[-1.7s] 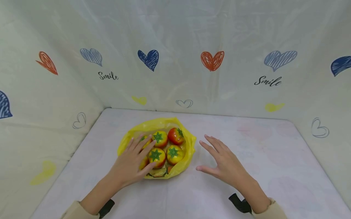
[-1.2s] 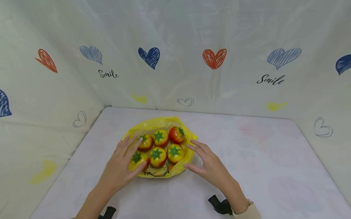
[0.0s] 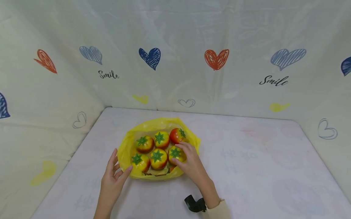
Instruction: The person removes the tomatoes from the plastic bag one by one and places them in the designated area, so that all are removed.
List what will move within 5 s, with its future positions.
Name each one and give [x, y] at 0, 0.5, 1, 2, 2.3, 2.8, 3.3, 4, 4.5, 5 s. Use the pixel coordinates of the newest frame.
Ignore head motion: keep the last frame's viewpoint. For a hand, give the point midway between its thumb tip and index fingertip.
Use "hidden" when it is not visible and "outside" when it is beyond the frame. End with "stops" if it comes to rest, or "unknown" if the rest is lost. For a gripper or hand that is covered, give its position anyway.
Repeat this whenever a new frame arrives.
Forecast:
yellow-red tomato: [177, 155] [177, 156] [177, 155] [179, 153] [183, 150] [194, 145] [208, 141] [216, 144] [215, 148] [215, 148]
right hand: [172, 154] [174, 155] [173, 157] [175, 154] [180, 153] [192, 147] [207, 143] [215, 145] [215, 148] [214, 148]

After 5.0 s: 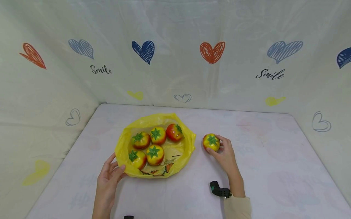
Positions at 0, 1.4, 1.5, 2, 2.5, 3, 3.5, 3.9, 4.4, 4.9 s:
right hand: [211, 144] [192, 142] [189, 143] [174, 149] [161, 156] [155, 156] [153, 156] [152, 155] [153, 156] [156, 153]

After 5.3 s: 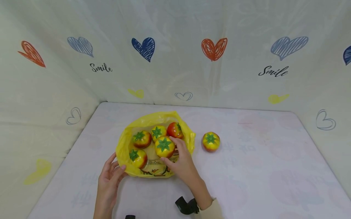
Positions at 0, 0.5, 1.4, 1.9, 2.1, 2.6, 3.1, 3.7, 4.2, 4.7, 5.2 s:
yellow-red tomato: [165, 147] [177, 142] [208, 133] [220, 133] [223, 134] [230, 138] [229, 142] stops
right hand: [163, 149] [176, 143] [209, 135] [222, 135] [225, 135] [233, 138] [232, 142] [233, 143] [234, 144] [237, 141] [234, 137]

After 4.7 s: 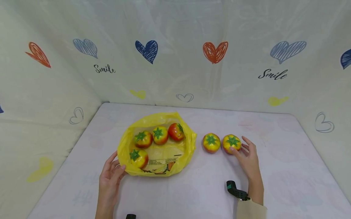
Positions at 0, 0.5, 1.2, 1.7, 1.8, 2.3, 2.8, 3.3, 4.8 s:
right hand: [237, 143] [234, 138] [204, 141] [183, 147] [179, 148] [161, 155] [146, 156] [137, 156] [135, 159]

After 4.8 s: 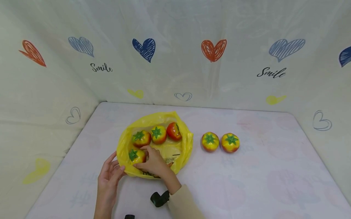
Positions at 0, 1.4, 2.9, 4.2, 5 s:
yellow-red tomato: [137, 158] [137, 157] [156, 153] [217, 134] [251, 137]
right hand: [134, 159] [134, 158] [154, 153] [218, 134] [254, 137]

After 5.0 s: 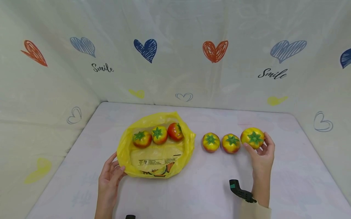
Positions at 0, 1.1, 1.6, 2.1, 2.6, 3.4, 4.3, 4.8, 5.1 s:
yellow-red tomato: [252, 138] [254, 147] [254, 147] [253, 149] [254, 153] stops
right hand: [255, 138] [258, 146] [259, 146] [260, 147] [261, 150] [258, 139] [206, 137] [188, 140] [180, 138]

